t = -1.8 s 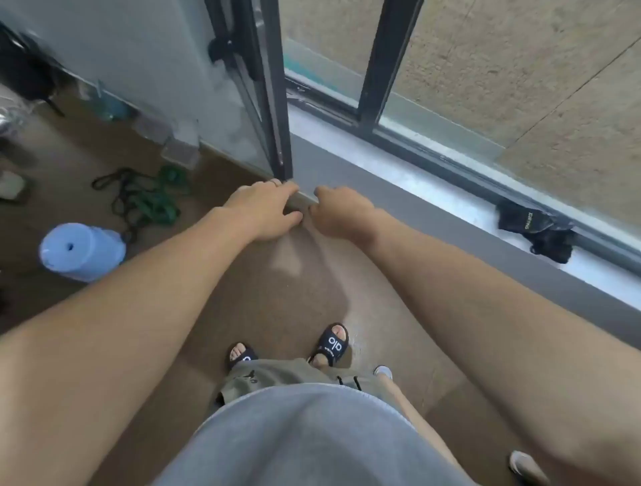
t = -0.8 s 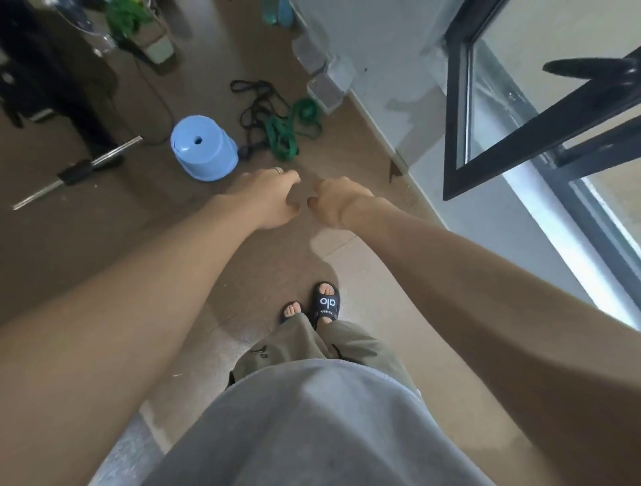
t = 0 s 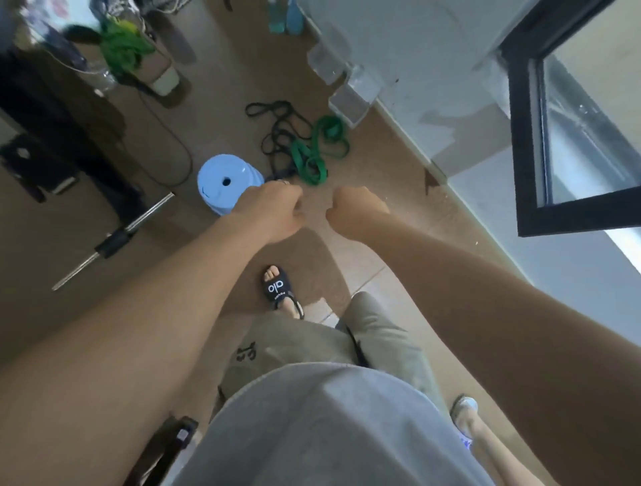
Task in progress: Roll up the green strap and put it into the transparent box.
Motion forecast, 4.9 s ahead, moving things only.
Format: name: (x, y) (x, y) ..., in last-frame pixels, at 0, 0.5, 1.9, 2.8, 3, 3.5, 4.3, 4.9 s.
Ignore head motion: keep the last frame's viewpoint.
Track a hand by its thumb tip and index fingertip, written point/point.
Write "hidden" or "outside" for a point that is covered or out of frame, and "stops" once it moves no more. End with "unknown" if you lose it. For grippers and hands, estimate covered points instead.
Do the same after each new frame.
green strap: (316, 152) (316, 152) (316, 152) (315, 150) (315, 154) (308, 133) (294, 93) (295, 89)
left hand: (301, 212)/(295, 206) (283, 138)/(274, 140) (280, 49)/(287, 50) (301, 124)/(310, 122) (301, 123)/(310, 120) (301, 119)/(318, 103) (301, 71)/(314, 59) (308, 58)/(310, 56)
right hand: (337, 210)/(339, 214) (313, 136)/(317, 145) (306, 59)/(307, 67) (305, 140)/(312, 147) (297, 147)/(308, 153) (312, 107)/(314, 107) (309, 49)/(309, 47) (304, 41)/(305, 55)

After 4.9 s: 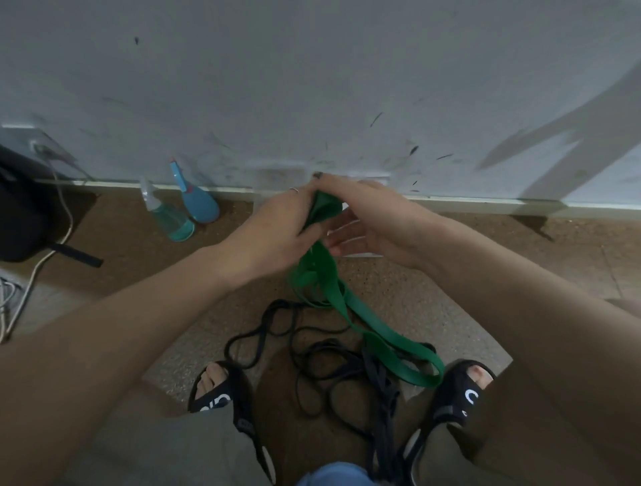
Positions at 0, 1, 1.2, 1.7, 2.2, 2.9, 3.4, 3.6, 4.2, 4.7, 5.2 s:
green strap: (329, 286) (329, 266) (326, 272) (322, 262) (327, 280) (324, 276) (311, 247) (315, 259) (325, 266) (336, 181) (326, 292)
left hand: (329, 214)/(330, 207) (327, 219)/(327, 193) (328, 224)/(323, 208) (313, 198)/(315, 170) (344, 228)/(340, 184) (329, 239)/(326, 233) (328, 207)/(321, 172) (338, 217)/(323, 180) (329, 241)/(323, 209) (313, 196)/(302, 202) (321, 216)/(321, 204)
right hand: (310, 188)/(319, 213) (354, 149)/(352, 162) (348, 154)/(345, 163) (385, 151)/(377, 161) (329, 165)/(315, 194) (371, 132)/(384, 141) (388, 171)/(378, 172) (337, 157)/(315, 173) (340, 160)/(340, 155) (400, 174)/(397, 180) (317, 182)/(321, 187)

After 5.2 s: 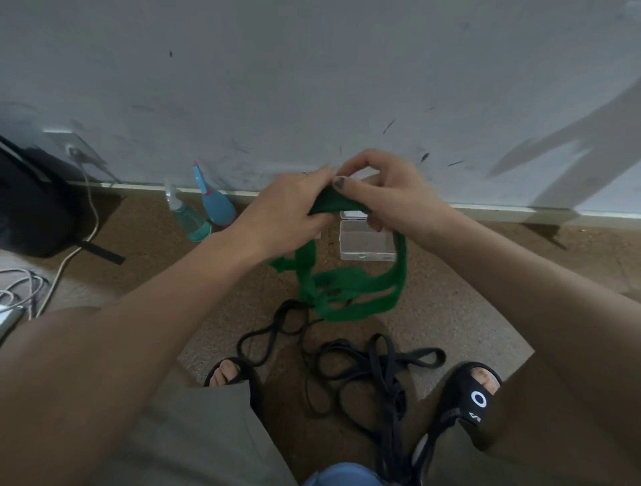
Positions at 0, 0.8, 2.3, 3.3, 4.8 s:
green strap: (340, 281) (323, 265) (375, 278) (325, 267) (377, 265)
left hand: (337, 209)/(338, 197) (339, 211)/(340, 214) (358, 232)/(342, 208) (359, 228)/(344, 187) (340, 217)/(345, 217)
right hand: (335, 175)/(339, 182) (346, 183)/(345, 213) (350, 183)/(361, 200) (323, 214)/(343, 223) (363, 181)/(353, 200)

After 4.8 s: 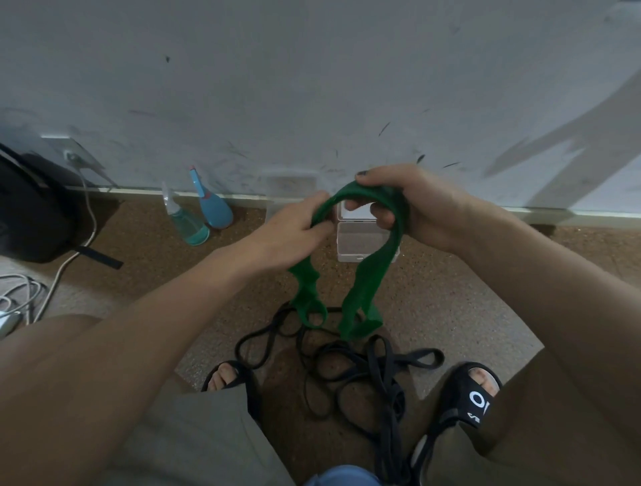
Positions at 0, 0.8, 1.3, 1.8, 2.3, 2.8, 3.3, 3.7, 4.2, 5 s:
green strap: (373, 266) (343, 290) (386, 286) (400, 289) (368, 288) (412, 284) (370, 297) (430, 281) (366, 296) (369, 294)
left hand: (336, 218)/(340, 219) (323, 245)/(329, 218) (323, 238)/(324, 208) (337, 243)/(335, 216) (339, 246)/(335, 241) (327, 236)/(344, 221) (321, 240)/(327, 235) (312, 222)/(309, 223) (329, 246)/(331, 229) (343, 261)/(343, 232)
right hand: (357, 182)/(348, 202) (317, 233)/(339, 234) (337, 201)/(351, 212) (351, 208)/(358, 225) (353, 221)/(359, 216) (355, 207)/(351, 210) (373, 184)/(370, 184) (403, 244)/(402, 245) (327, 219)/(326, 220) (325, 241)/(346, 248)

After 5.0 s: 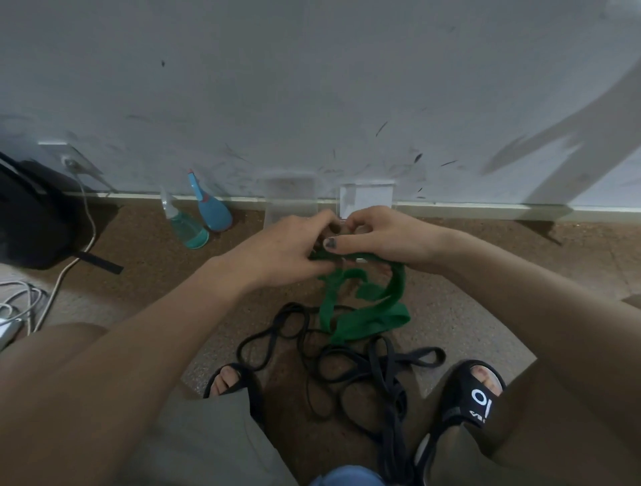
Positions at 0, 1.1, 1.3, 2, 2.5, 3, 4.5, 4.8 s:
green strap: (369, 296) (366, 275) (372, 281) (336, 298) (333, 292) (339, 287) (334, 283) (340, 284)
left hand: (342, 263)/(341, 234) (277, 190)/(280, 179) (302, 200)/(305, 181) (354, 231)/(345, 197) (352, 224)/(345, 197) (348, 211)/(347, 193) (347, 209)/(345, 192) (338, 222)/(330, 204)
right hand: (324, 244)/(345, 250) (362, 240)/(370, 241) (371, 256)/(369, 239) (332, 211)/(349, 198) (341, 197)/(354, 195) (348, 194)/(362, 194) (349, 194)/(341, 195) (334, 206)/(340, 222)

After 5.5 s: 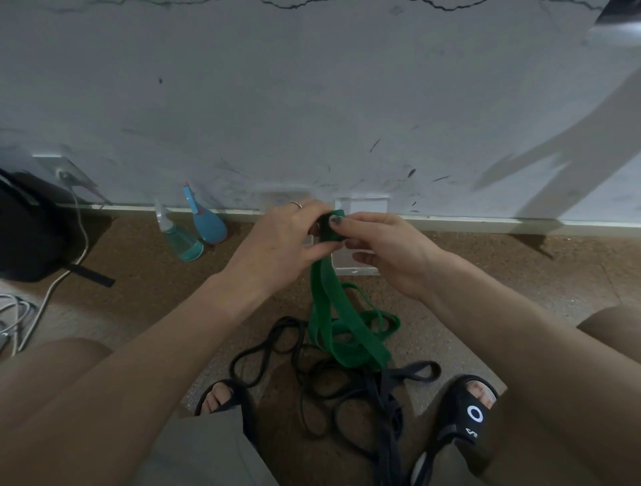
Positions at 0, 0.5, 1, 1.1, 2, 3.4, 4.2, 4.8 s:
green strap: (334, 299) (329, 300) (327, 313) (327, 313) (331, 304) (331, 291) (342, 288) (334, 286)
left hand: (339, 240)/(334, 215) (342, 234)/(337, 208) (330, 248)/(323, 227) (334, 255)/(328, 230) (347, 250)/(334, 227) (344, 244)/(335, 223) (345, 241)/(339, 217) (342, 245)/(332, 226)
right hand: (334, 223)/(328, 233) (342, 215)/(329, 220) (321, 234)/(334, 248) (317, 243)/(331, 253) (319, 239)/(329, 234) (336, 227)/(323, 236) (338, 227)/(324, 232) (332, 232)/(323, 242)

